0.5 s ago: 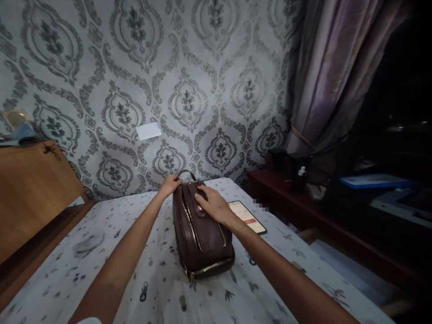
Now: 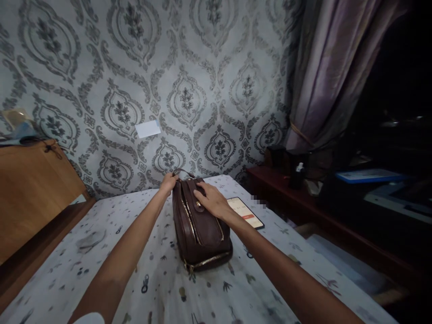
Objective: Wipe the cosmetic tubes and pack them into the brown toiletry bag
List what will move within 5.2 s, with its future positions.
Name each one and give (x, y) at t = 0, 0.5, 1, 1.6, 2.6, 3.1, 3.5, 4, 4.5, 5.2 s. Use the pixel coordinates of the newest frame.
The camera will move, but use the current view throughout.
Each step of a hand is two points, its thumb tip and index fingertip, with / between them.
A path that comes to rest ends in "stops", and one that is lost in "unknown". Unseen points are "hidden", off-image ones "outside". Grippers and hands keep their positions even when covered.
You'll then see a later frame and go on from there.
left hand: (182, 175)/(181, 179) (185, 172)/(183, 172) (196, 175)/(192, 174) (197, 175)/(194, 176) (179, 182)/(182, 180) (181, 176)/(181, 181) unknown
right hand: (195, 191)/(196, 184) (195, 191)/(196, 185) (195, 190)/(195, 185) (195, 191)/(195, 185) (193, 195)/(195, 185) (186, 210)/(189, 192) (186, 211)/(187, 196) (185, 211)/(187, 199) (186, 212)/(188, 195) (186, 212)/(195, 196)

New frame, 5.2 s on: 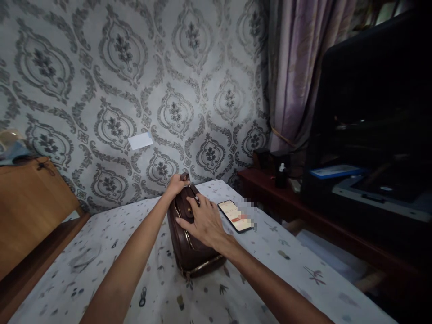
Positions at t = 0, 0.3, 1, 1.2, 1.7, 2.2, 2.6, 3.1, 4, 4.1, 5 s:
left hand: (190, 183)/(186, 184) (190, 184)/(186, 186) (190, 192)/(193, 193) (189, 194)/(194, 194) (190, 193)/(190, 194) (195, 194)/(192, 195) (192, 192)/(192, 194) (182, 194)/(187, 196) (184, 193)/(187, 195) (185, 192)/(187, 195) (189, 183)/(184, 187)
right hand: (179, 217)/(187, 202) (180, 217)/(188, 198) (200, 208)/(195, 198) (199, 207)/(195, 198) (192, 203)/(193, 197) (194, 203)/(194, 198) (195, 203)/(194, 202) (189, 203)/(192, 194) (186, 202)/(191, 205) (188, 201)/(191, 202) (188, 203)/(190, 196)

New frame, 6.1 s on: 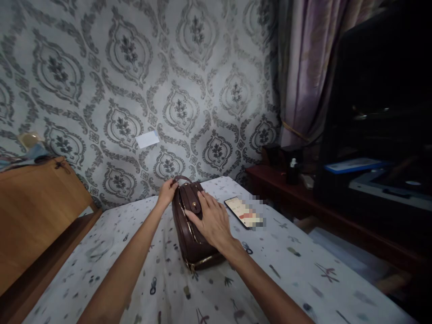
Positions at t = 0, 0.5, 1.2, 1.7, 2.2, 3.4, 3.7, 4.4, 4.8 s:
left hand: (177, 183)/(177, 187) (176, 184)/(178, 183) (178, 187)/(180, 190) (196, 185)/(195, 186) (196, 186)/(195, 188) (196, 187)/(196, 186) (197, 185)/(194, 188) stops
right hand: (188, 209)/(197, 193) (186, 215)/(199, 192) (190, 214)/(199, 193) (200, 216)/(202, 200) (199, 216)/(201, 200) (195, 208)/(196, 197) (202, 212)/(205, 194) (207, 213)/(206, 197) (207, 213)/(204, 199)

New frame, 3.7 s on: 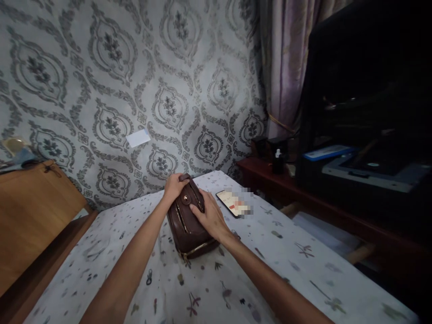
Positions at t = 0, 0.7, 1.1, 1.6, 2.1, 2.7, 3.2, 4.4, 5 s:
left hand: (188, 180)/(185, 183) (189, 179)/(183, 183) (190, 179)/(184, 184) (185, 183)/(184, 182) (172, 187)/(172, 186) (170, 184)/(171, 188) (170, 186)/(171, 191) (184, 195)/(187, 185) (189, 184)/(190, 183)
right hand: (192, 204)/(195, 188) (197, 205)/(195, 191) (196, 205)/(194, 192) (195, 204)/(193, 191) (192, 203)/(192, 190) (176, 219)/(185, 197) (179, 216)/(186, 197) (191, 212)/(194, 197) (181, 224)/(189, 202)

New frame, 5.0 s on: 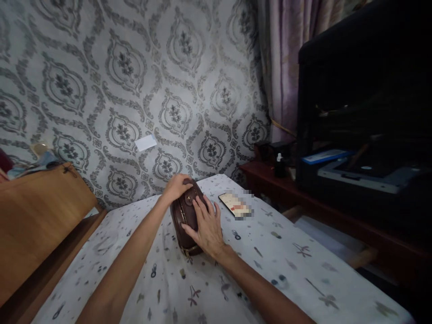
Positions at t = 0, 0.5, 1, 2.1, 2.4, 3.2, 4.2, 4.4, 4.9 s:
left hand: (192, 185)/(193, 184) (191, 177)/(189, 183) (194, 180)/(190, 186) (178, 188)/(174, 190) (176, 189)/(174, 193) (176, 193)/(175, 195) (180, 190)/(181, 186) (190, 189)/(190, 183) (194, 183)/(190, 189)
right hand: (184, 221)/(192, 201) (184, 222)/(191, 201) (184, 222)/(191, 201) (184, 221)/(192, 201) (183, 222)/(192, 201) (184, 223)/(191, 201) (194, 227)/(203, 201) (194, 228)/(203, 200) (194, 229)/(199, 203)

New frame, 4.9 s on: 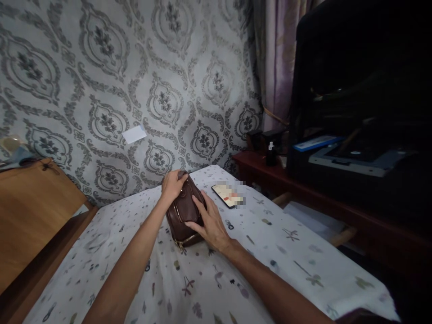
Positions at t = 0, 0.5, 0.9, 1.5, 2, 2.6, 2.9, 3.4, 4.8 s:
right hand: (187, 221)/(192, 195) (187, 221)/(192, 196) (187, 220)/(190, 196) (187, 219)/(178, 212) (187, 220)/(178, 211) (186, 221)/(177, 211) (187, 220)/(178, 211) (187, 221)/(179, 209) (192, 213)/(190, 200)

